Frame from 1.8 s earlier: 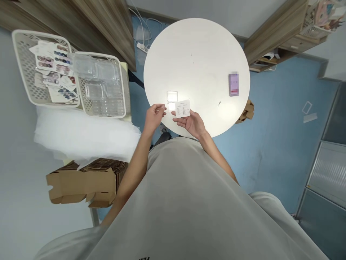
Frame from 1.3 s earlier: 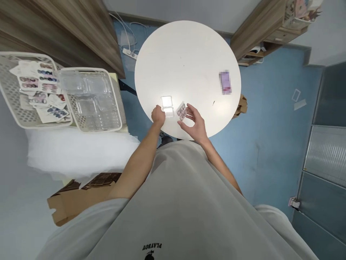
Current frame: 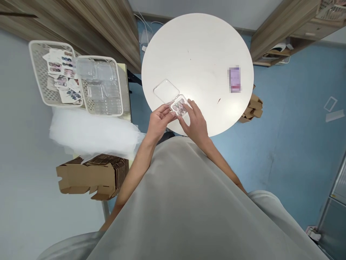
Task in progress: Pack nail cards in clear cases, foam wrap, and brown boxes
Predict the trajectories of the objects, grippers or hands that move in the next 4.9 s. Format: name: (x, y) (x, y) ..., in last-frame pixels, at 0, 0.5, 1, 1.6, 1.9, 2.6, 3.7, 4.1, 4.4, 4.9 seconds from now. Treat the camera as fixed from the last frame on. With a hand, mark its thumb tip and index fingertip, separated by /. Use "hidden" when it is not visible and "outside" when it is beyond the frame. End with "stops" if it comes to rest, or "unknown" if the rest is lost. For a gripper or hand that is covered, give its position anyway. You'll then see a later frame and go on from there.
press-on nail card: (180, 106) (179, 116) (175, 125) (172, 127) (171, 128) (169, 121) (156, 110) (154, 98) (155, 95) (157, 90)
clear hinged plastic case: (177, 104) (177, 115) (174, 124) (171, 126) (170, 127) (168, 122) (155, 110) (153, 98) (155, 95) (157, 90)
left hand: (178, 111)/(177, 104) (175, 113)/(176, 108) (171, 123)/(172, 109) (167, 125)/(170, 108) (166, 125)/(168, 105) (166, 131)/(160, 100) (154, 117)/(150, 96) (137, 105)/(137, 96) (118, 110)/(123, 106) (114, 137)/(108, 136)
right hand: (177, 116)/(180, 103) (184, 111)/(183, 103) (182, 114)/(180, 108) (177, 129)/(177, 107) (176, 129)/(178, 105) (173, 128)/(178, 101) (161, 116)/(167, 100) (152, 100)/(161, 94) unknown

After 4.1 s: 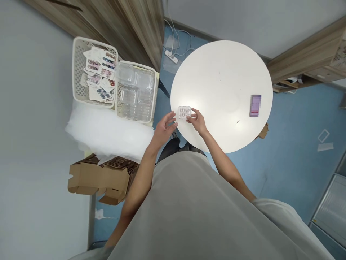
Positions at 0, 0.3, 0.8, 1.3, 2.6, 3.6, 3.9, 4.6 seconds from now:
press-on nail card: (185, 113) (185, 109) (184, 103) stops
clear hinged plastic case: (185, 113) (185, 109) (184, 103) stops
white foam wrap sheet: hidden hidden hidden (112, 132) (133, 141) (219, 126) (221, 120) (218, 120)
left hand: (178, 123)/(175, 112) (158, 123)/(158, 117) (135, 141)/(127, 139) (137, 141)/(136, 141) (138, 147)/(137, 146) (214, 131)/(214, 131) (212, 129)/(211, 128) (211, 135)/(212, 126)

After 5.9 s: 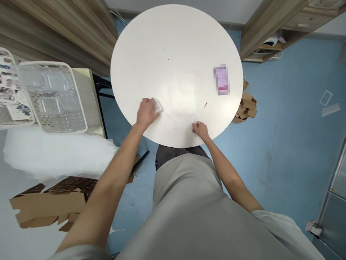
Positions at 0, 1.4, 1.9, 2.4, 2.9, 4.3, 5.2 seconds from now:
clear hinged plastic case: (157, 106) (171, 119) (171, 118) (171, 117) (172, 118) (171, 123) (173, 124)
white foam wrap sheet: (178, 105) (174, 101) (171, 101) (171, 100) (171, 102) stops
left hand: (158, 114)/(154, 100) (164, 120)/(167, 115) (165, 118)/(166, 119) (164, 120)/(165, 120) (168, 118)/(166, 121) (168, 124)/(166, 123) (170, 126)/(171, 119)
right hand: (193, 124)/(197, 128) (169, 123)/(168, 123) (169, 126)/(168, 123) (175, 123)/(171, 119) (177, 117)/(180, 114) (183, 129)/(174, 121) (180, 125)/(175, 119)

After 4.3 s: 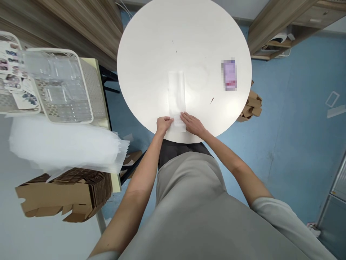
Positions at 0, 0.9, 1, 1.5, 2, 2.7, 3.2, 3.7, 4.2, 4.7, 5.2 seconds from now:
white foam wrap sheet: (177, 101) (177, 98) (177, 98) (176, 96) (175, 97) (176, 101) (178, 102) (179, 103) (179, 108) (178, 102) (179, 100)
left hand: (173, 119)/(171, 118) (176, 121)/(177, 114) (176, 118)/(176, 114) (173, 110)/(174, 116) (171, 111)/(172, 115) (176, 117)/(176, 110) (174, 109)/(173, 111) (176, 116)/(180, 103) (177, 118)/(178, 108) (175, 102)/(173, 106) (174, 101)/(177, 96)
right hand: (189, 125)/(179, 116) (185, 120)/(180, 114) (183, 118)/(181, 114) (180, 108)/(185, 114) (179, 117)/(178, 109) (179, 115)/(180, 112) (180, 103)/(184, 104) (180, 113)/(179, 104) (181, 118)/(180, 109) (182, 104)/(186, 103) (179, 101)/(181, 100)

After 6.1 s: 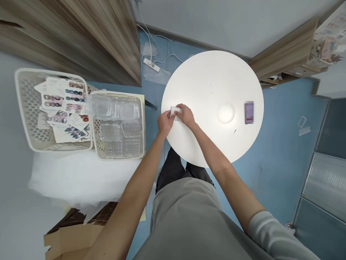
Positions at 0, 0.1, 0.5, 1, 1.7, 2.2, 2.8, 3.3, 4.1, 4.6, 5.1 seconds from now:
brown cardboard mailer box: (70, 242) (70, 242) (70, 242) (70, 242) (70, 242) (94, 226) (91, 232) outside (217, 146) (211, 132) (208, 130)
left hand: (175, 114)/(174, 112) (174, 113)/(173, 112) (173, 115)/(170, 112) (176, 175)/(176, 171) (171, 211)/(169, 196) (134, 220)/(125, 218) (121, 239)/(124, 234) outside (210, 174)/(224, 167) (208, 152)/(213, 147) (202, 139)/(195, 130)
right hand: (176, 111)/(175, 107) (176, 110)/(176, 107) (177, 110)/(176, 105) (189, 159)/(186, 157) (192, 183)/(188, 180) (158, 215)/(158, 208) (147, 227)/(147, 222) outside/(141, 256) (242, 164)/(232, 154) (228, 143)/(226, 144) (216, 135)/(219, 128)

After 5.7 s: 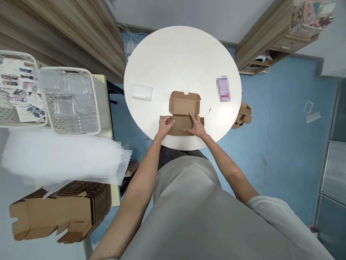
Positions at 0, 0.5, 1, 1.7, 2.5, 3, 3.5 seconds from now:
left hand: (175, 120)/(173, 118) (170, 121)/(169, 119) (166, 122)/(165, 122) (172, 127)/(170, 127) (171, 130)/(171, 129) stops
right hand: (183, 130)/(189, 112) (188, 132)/(189, 115) (188, 132)/(187, 115) (187, 133)/(186, 115) (196, 128)/(196, 128) (192, 129)/(193, 129) (192, 129)/(191, 129)

